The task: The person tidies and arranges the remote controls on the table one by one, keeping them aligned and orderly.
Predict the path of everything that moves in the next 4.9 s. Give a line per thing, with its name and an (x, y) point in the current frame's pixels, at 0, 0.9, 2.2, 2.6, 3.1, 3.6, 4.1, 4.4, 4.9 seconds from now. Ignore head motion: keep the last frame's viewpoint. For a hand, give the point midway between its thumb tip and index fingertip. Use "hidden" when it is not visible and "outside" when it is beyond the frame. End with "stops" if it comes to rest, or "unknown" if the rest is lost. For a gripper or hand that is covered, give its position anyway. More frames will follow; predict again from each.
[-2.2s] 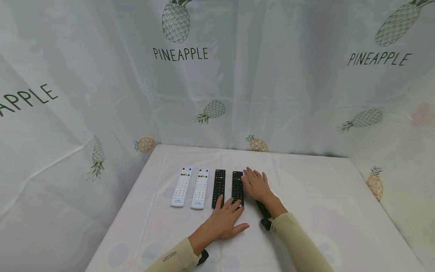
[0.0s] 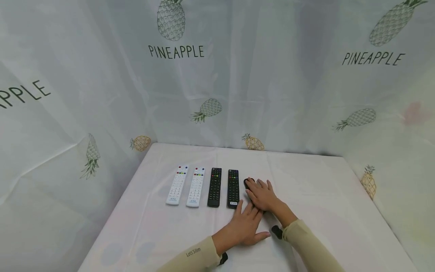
rounded black remote: (255, 195) (253, 193) (251, 189) stops
left hand: (269, 225) (266, 220) (263, 217) unknown

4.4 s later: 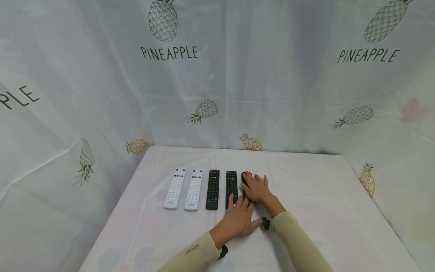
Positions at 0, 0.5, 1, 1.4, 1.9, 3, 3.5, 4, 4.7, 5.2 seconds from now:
slim white remote with black buttons: hidden hidden hidden hidden hidden (271, 206) (269, 200) (267, 198) (265, 194) (264, 191)

